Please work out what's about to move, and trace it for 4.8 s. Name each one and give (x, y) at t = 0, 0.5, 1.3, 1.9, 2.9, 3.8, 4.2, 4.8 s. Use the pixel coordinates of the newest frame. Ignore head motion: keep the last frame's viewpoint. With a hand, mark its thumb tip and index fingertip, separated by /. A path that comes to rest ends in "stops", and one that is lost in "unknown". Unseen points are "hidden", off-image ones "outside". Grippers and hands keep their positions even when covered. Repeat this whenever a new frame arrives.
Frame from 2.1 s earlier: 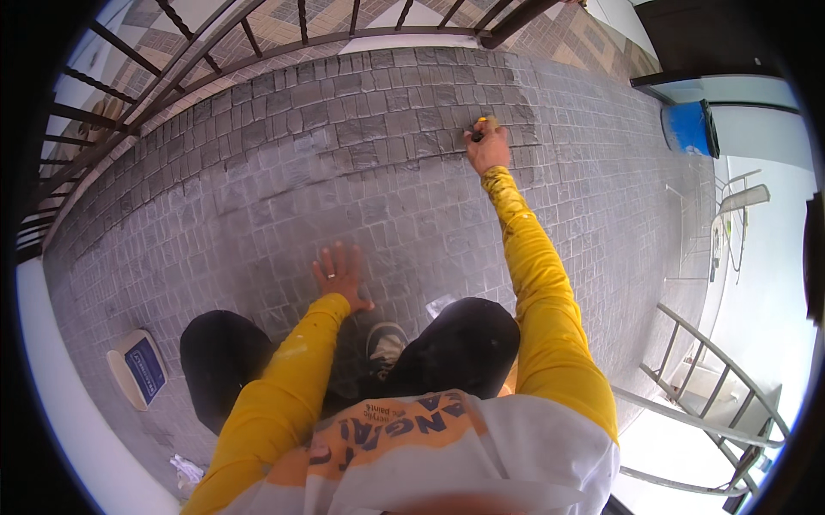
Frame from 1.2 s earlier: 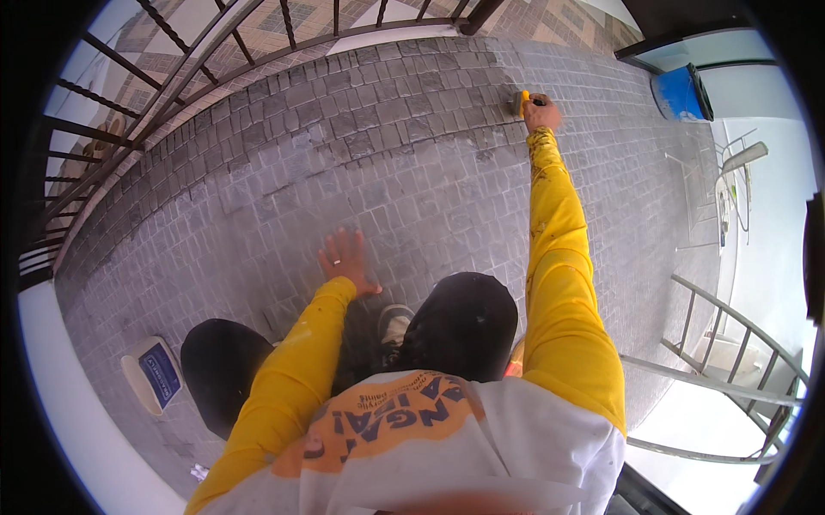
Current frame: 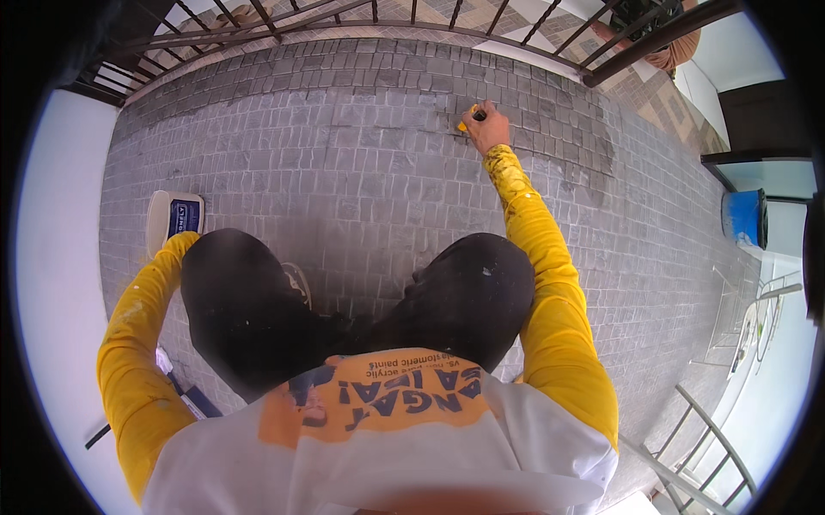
yellow-handled paintbrush: (465, 124) (513, 96) (117, 166) (259, 106) hidden (135, 224) (145, 228) (181, 173)
left hand: (225, 274)/(220, 256) (200, 296)/(193, 310) (201, 295)/(192, 310) (83, 419)/(62, 391) (78, 400)/(80, 395) (202, 271)/(194, 273) (218, 271)/(200, 276) (217, 276)/(197, 279)
right hand: (472, 112)/(485, 109) (511, 105)/(516, 101) (114, 166)/(122, 149) (245, 59)/(266, 68) (236, 132)/(254, 110) (127, 211)/(134, 204) (138, 222)/(145, 212) (201, 155)/(204, 155)

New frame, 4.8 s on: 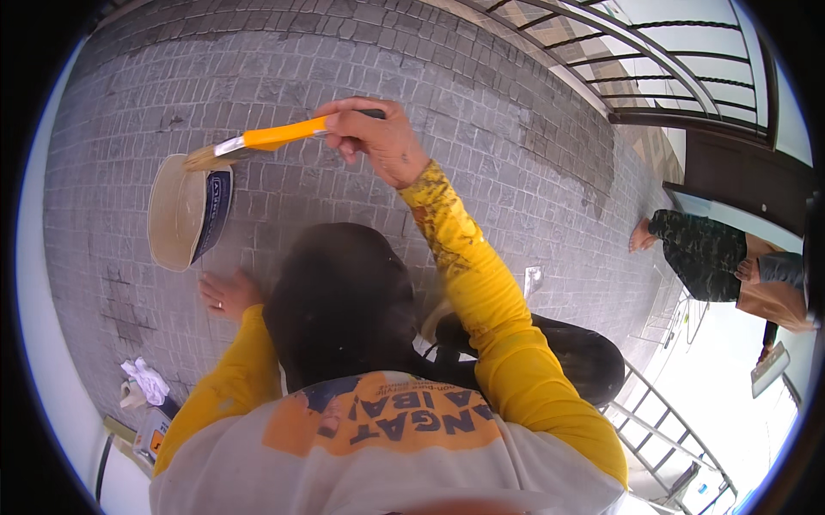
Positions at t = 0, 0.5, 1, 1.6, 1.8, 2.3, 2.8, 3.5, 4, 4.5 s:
yellow-handled paintbrush: (273, 136) (540, 154) (493, 132) (519, 127) (477, 102) (532, 125) (481, 84) (550, 124) (476, 88) (515, 108)
left hand: (234, 269)/(204, 275) (232, 268)/(202, 274) (229, 269)/(201, 275) (231, 270)/(202, 276) (231, 268)/(202, 276) (229, 269)/(201, 275) (230, 270)/(202, 276) (231, 267)/(202, 275) (229, 267)/(207, 270) (444, 492)/(477, 484)
right hand: (337, 120)/(323, 117) (546, 158)/(552, 156) (510, 145)/(509, 142) (534, 123)/(536, 122) (484, 102)/(492, 103) (542, 128)/(547, 130) (494, 89)/(497, 87) (563, 123)/(567, 121) (488, 96)/(494, 96) (525, 106)/(528, 105)

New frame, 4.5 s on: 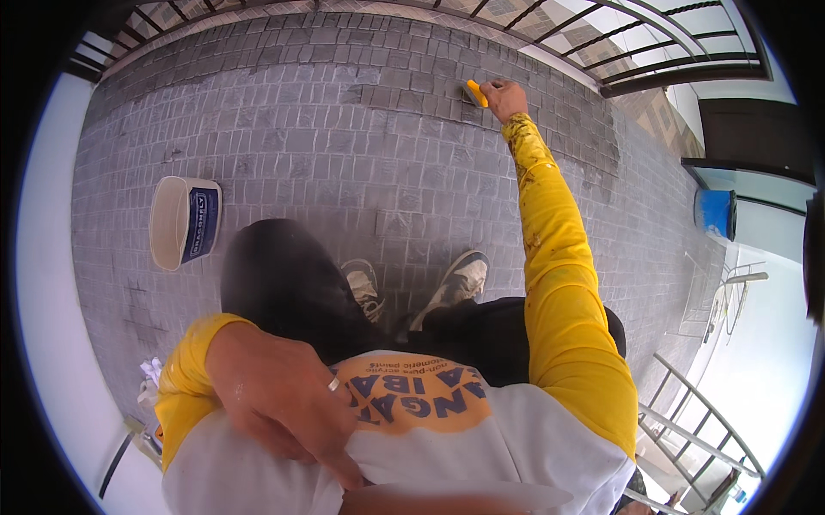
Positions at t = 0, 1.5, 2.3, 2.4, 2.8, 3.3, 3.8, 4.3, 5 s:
yellow-handled paintbrush: (478, 93) (426, 89) (401, 81) (377, 62) (434, 78) (362, 70) (585, 147) (473, 95) (420, 93)
left hand: (306, 470)/(350, 476) (300, 435)/(303, 419) (318, 198)/(319, 163) (327, 191)/(322, 157) (307, 197)/(300, 172) (300, 176)/(299, 153) (278, 185)/(274, 170) (309, 175)/(302, 157) (309, 176)/(301, 160)
right hand: (486, 87)/(493, 87) (437, 90)/(443, 79) (403, 85)/(412, 81) (380, 69)/(384, 65) (454, 70)/(451, 79) (369, 77)/(371, 72) (594, 147)/(594, 145) (486, 100)/(482, 90) (419, 100)/(417, 94)

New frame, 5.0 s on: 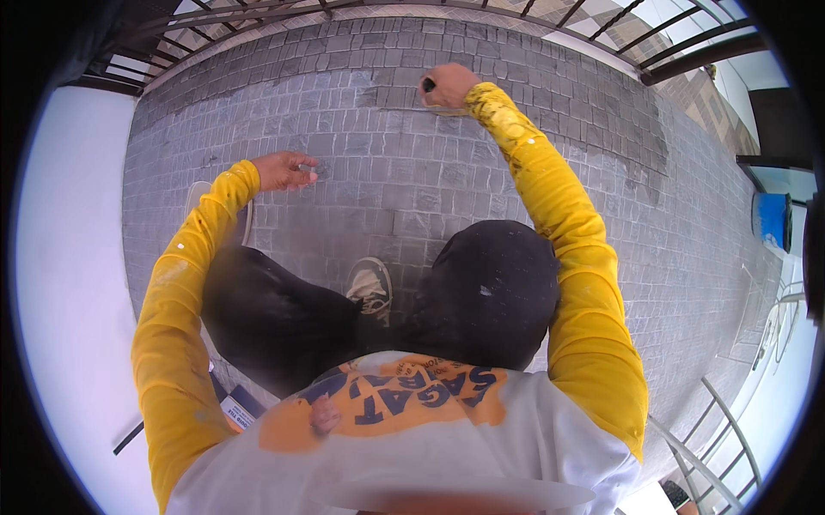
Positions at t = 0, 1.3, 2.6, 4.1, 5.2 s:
yellow-handled paintbrush: (428, 90) (522, 94) (660, 164) (546, 89) (503, 59)
left hand: (316, 178)/(315, 164) (298, 183)/(299, 170) (287, 172)/(289, 167) (306, 170)/(304, 164) (437, 216)/(441, 158)
right hand: (426, 97)/(427, 91) (540, 90)/(539, 89) (669, 157)/(671, 159) (540, 87)/(549, 92) (514, 59)/(511, 56)

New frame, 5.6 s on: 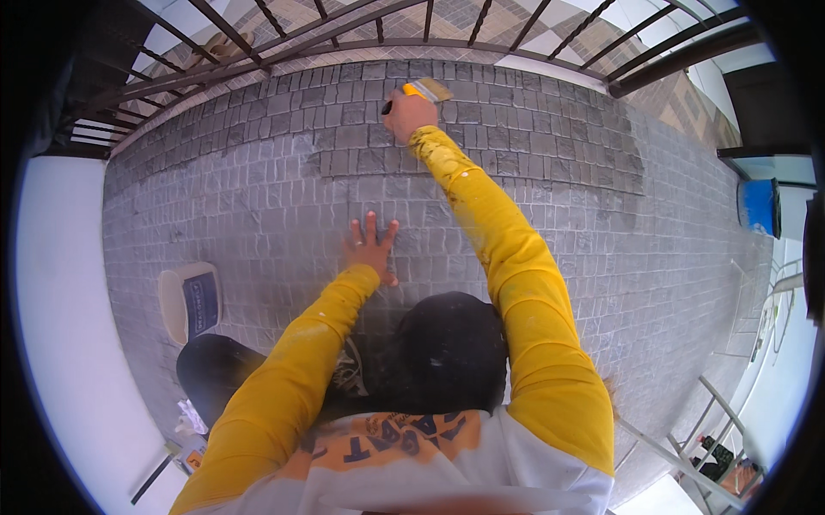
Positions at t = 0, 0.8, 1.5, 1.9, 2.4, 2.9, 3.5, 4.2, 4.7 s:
yellow-handled paintbrush: (414, 93) (630, 164) (336, 115) (480, 116) (216, 223) (117, 313) (106, 323) (134, 320) (142, 294)
cream plastic tub with blue label: (191, 303) (191, 303) (191, 303) (191, 303) (190, 292) (165, 297) (153, 310) stops
left hand: (393, 285)/(393, 222) (396, 291)/(390, 228) (212, 305)/(204, 271) (215, 351)/(185, 339) (206, 308)/(192, 297) (182, 310)/(171, 309) (190, 346)/(172, 332) (201, 341)/(195, 317) (249, 289)/(241, 276)
right hand: (393, 114)/(397, 104) (653, 162)/(644, 168) (359, 93)/(360, 97) (502, 105)/(500, 106) (218, 227)/(234, 205) (129, 336)/(131, 309) (105, 319)/(106, 308) (125, 317)/(127, 305) (143, 278)/(147, 278)

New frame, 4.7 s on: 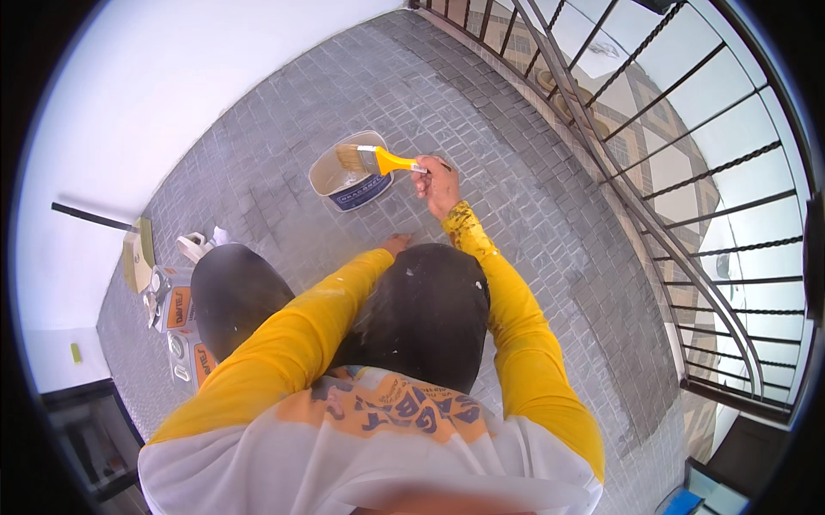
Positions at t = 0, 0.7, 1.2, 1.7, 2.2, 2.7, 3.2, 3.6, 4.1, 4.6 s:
yellow-handled paintbrush: (389, 162) (581, 246) (535, 184) (546, 169) (607, 272) (459, 99) (529, 128) (485, 110) (547, 192) (558, 219)
left hand: (406, 252)/(408, 235) (416, 249)/(406, 212) (421, 272)/(412, 215) stops
right hand: (418, 162)/(414, 164) (597, 254)/(596, 255) (536, 171)/(544, 174) (561, 163)/(561, 169) (614, 262)/(617, 263) (459, 75)/(466, 83) (538, 113)/(538, 120) (478, 94)/(489, 97) (562, 187)/(561, 191) (554, 197)/(565, 202)

